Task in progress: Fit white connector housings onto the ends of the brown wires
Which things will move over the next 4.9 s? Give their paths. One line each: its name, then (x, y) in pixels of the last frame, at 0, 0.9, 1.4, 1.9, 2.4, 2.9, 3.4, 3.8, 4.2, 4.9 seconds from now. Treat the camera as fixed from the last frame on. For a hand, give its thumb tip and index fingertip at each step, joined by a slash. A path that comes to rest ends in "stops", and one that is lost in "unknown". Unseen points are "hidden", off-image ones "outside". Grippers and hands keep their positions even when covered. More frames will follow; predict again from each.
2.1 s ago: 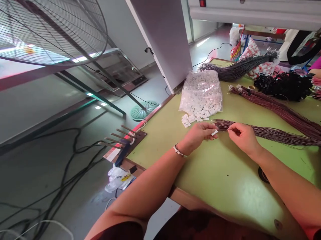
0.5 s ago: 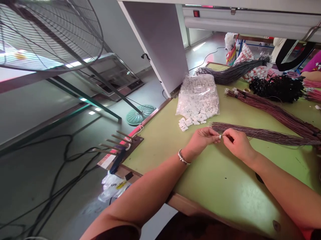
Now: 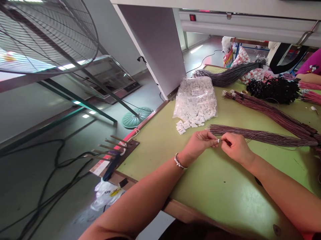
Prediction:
black tape roll: (257, 181) (257, 181) (257, 181) (251, 139) (248, 119) (240, 114) stops
white connector housing: (218, 141) (218, 139) (219, 143) (212, 161) stops
white connector housing: hidden hidden hidden hidden hidden (199, 124) (203, 132) (206, 129) (199, 126) (209, 133)
brown wire: (221, 141) (222, 139) (235, 146) (224, 155) stops
left hand: (221, 142)/(217, 142) (220, 141)/(219, 138) (220, 144)/(218, 143) (209, 142)/(210, 145) (198, 128)/(197, 130) (199, 125)/(199, 124) (204, 131)/(205, 129) (206, 129)/(208, 127) (199, 125)/(200, 123) (210, 133)/(209, 132)
right hand: (225, 142)/(223, 146) (225, 141)/(226, 144) (234, 136)/(231, 137) unknown

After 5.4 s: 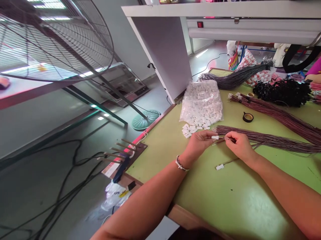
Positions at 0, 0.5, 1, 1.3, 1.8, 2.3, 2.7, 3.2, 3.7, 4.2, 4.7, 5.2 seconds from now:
white connector housing: (215, 137) (218, 139) (218, 140) (220, 141) (221, 142) (220, 143) (220, 143) (218, 158) (220, 165) stops
white connector housing: hidden hidden hidden hidden hidden hidden hidden hidden hidden (207, 130) (216, 139) (218, 140)
brown wire: (222, 137) (222, 139) (224, 140) (224, 142) (226, 142) (223, 142) (223, 142) (233, 156) (231, 162) stops
left hand: (218, 140)/(217, 136) (218, 139)/(219, 139) (221, 142)/(222, 140) (223, 143)/(221, 142) (223, 146)/(224, 139) (222, 142)/(220, 144) (223, 143)/(220, 143) (222, 159)/(222, 160) (207, 130)/(210, 131) (208, 133)/(209, 130) (218, 141)/(218, 136) (219, 139)/(218, 139)

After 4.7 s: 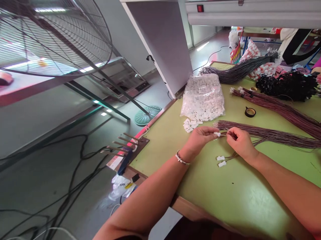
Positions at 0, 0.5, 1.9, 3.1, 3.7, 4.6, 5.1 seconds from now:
white connector housing: (217, 134) (219, 135) (223, 137) (220, 146) (218, 162) stops
white connector housing: hidden hidden hidden hidden hidden (205, 128) (221, 137)
brown wire: (224, 134) (224, 135) (226, 137) (226, 145) (230, 158) stops
left hand: (219, 136)/(219, 131) (220, 133)/(220, 134) (226, 139)/(222, 138) (222, 148)/(220, 147) (201, 125)/(203, 125) (205, 130)/(207, 129) (222, 139)/(221, 138)
right hand: (228, 136)/(229, 138) (229, 136)/(229, 139) (226, 139)/(227, 141) (227, 142)/(228, 146) (225, 135)/(224, 137) (228, 139)/(229, 140) (226, 139)/(228, 141)

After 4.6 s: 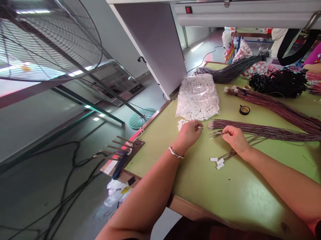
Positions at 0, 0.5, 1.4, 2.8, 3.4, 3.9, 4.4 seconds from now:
white connector housing: (200, 127) (216, 135) (214, 134) (215, 157) stops
white connector housing: hidden hidden hidden hidden (206, 139) (218, 151) (212, 135)
brown wire: (218, 133) (220, 134) (220, 134) (227, 155) stops
left hand: (201, 129)/(203, 129) (217, 137)/(216, 136) (214, 132)/(214, 133) (204, 140)/(208, 140) (199, 129)/(202, 131) (217, 153)/(222, 152) (213, 136)/(216, 132)
right hand: (224, 136)/(225, 137) (221, 137)/(223, 139) (221, 133)/(225, 137) (222, 130)/(222, 131) (223, 135)/(222, 138) stops

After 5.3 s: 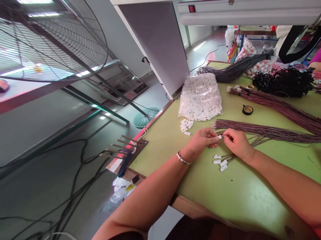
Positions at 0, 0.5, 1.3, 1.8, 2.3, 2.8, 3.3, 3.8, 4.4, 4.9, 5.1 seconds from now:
white connector housing: (219, 137) (219, 137) (218, 149) (215, 152) stops
white connector housing: hidden hidden hidden hidden (193, 125) (213, 135) (215, 135) (215, 135) (216, 134) stops
brown wire: (223, 136) (223, 137) (223, 147) (228, 152) stops
brown wire: hidden hidden hidden (216, 143) (218, 131) (219, 133) (220, 134) (221, 134) (221, 132) (221, 134) (222, 135)
left hand: (222, 139)/(215, 138) (221, 139)/(218, 138) (220, 150)/(219, 151) (184, 133)/(190, 131) (194, 129)/(196, 129) (215, 136)/(215, 135) (216, 135)/(216, 134) (215, 135)/(217, 132) (218, 135)/(219, 134) (220, 134)/(216, 136) (221, 136)/(216, 137)
right hand: (225, 138)/(224, 141) (225, 138)/(226, 140) (223, 142)/(223, 144) (220, 140)/(221, 142) (223, 135)/(221, 134) (224, 136)/(225, 137) (224, 137)/(225, 139) (225, 137)/(227, 139) (224, 134)/(224, 135) (223, 136)/(224, 138) (224, 138)/(225, 139)

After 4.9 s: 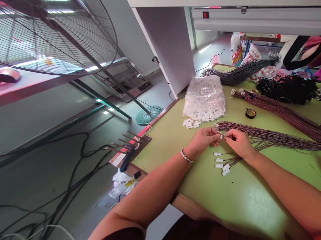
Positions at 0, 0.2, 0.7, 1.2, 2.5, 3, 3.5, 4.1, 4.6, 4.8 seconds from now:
white connector housing: (221, 137) (221, 137) (222, 137) (223, 138) (224, 138) (215, 132) (220, 135) (225, 137) stops
left hand: (224, 136)/(219, 137) (224, 137)/(219, 138) (224, 135)/(219, 137) (226, 138)/(221, 138) (226, 138)/(222, 138) (219, 133)/(215, 134) (222, 134)/(218, 135) (227, 139)/(225, 140) stops

